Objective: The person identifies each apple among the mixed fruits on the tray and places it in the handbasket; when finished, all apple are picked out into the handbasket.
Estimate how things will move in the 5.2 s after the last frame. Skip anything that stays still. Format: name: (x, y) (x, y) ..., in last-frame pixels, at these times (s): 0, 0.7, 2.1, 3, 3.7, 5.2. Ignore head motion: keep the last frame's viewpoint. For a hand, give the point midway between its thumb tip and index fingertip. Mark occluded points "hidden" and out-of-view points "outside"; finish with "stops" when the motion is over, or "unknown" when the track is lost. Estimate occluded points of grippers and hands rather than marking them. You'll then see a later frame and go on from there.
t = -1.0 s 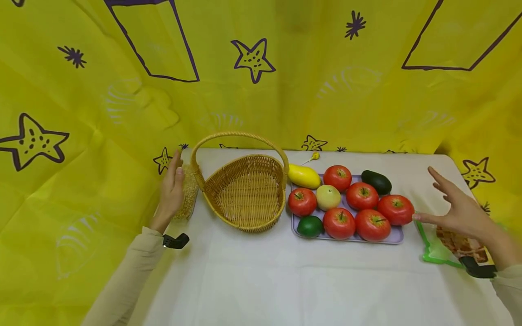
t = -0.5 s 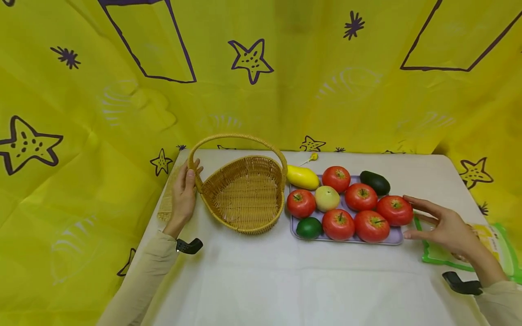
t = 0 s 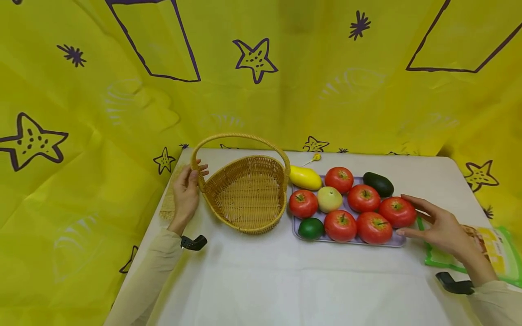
red apple: (398, 212) (404, 209) (319, 197) (264, 194) (241, 183) (235, 176)
right hand: (405, 215) (408, 206) (321, 195) (266, 193) (243, 184) (238, 175)

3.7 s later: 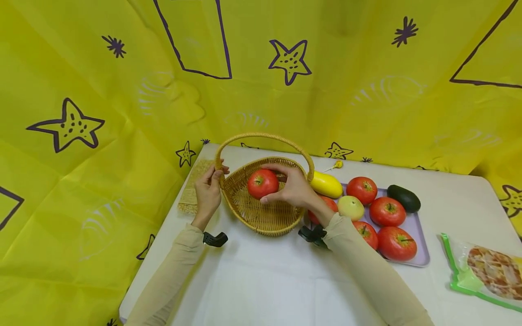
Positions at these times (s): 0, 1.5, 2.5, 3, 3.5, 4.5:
red apple: (263, 184) (256, 176) (256, 179) (257, 180) stops
right hand: (264, 184) (258, 175) (259, 179) (260, 179) (262, 180) (346, 196)

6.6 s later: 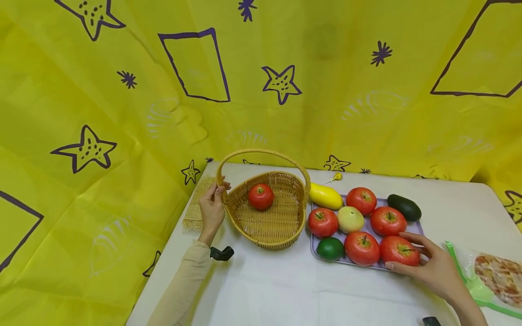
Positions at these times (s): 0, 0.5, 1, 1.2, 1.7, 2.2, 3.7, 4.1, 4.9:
red apple: (400, 253) (403, 247) (385, 228) (375, 222) (337, 209) (313, 206) (274, 197) (273, 193) (275, 189)
right hand: (401, 249) (405, 241) (389, 223) (378, 217) (341, 204) (315, 203) (273, 194) (272, 190) (275, 187)

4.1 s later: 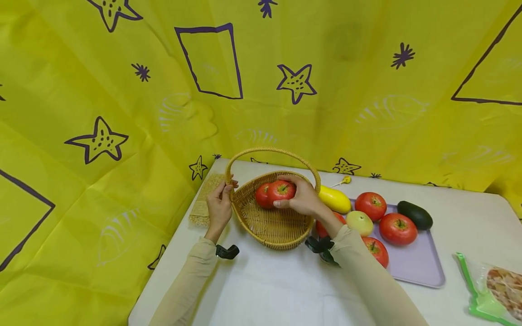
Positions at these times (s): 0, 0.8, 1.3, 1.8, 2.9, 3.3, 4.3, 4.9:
right hand: (280, 190) (283, 187) (284, 187) (285, 190) (282, 199) (310, 208) (388, 212) (396, 229)

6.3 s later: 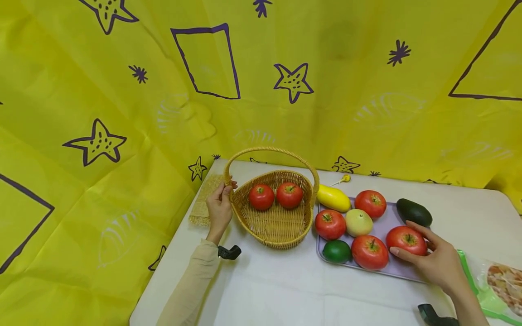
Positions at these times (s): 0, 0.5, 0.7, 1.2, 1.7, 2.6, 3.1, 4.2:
red apple: (406, 243) (407, 226) (404, 222) (390, 220) (364, 216) (327, 209) (322, 211) (286, 209)
right hand: (406, 236) (409, 218) (406, 214) (392, 213) (365, 208) (326, 204) (321, 206) (284, 206)

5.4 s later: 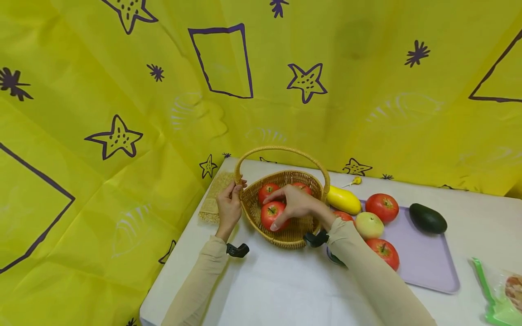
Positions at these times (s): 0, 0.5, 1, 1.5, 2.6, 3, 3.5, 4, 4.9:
right hand: (271, 216) (272, 220) (271, 220) (277, 222) (289, 217) (311, 214) (350, 211) (390, 196) (386, 201)

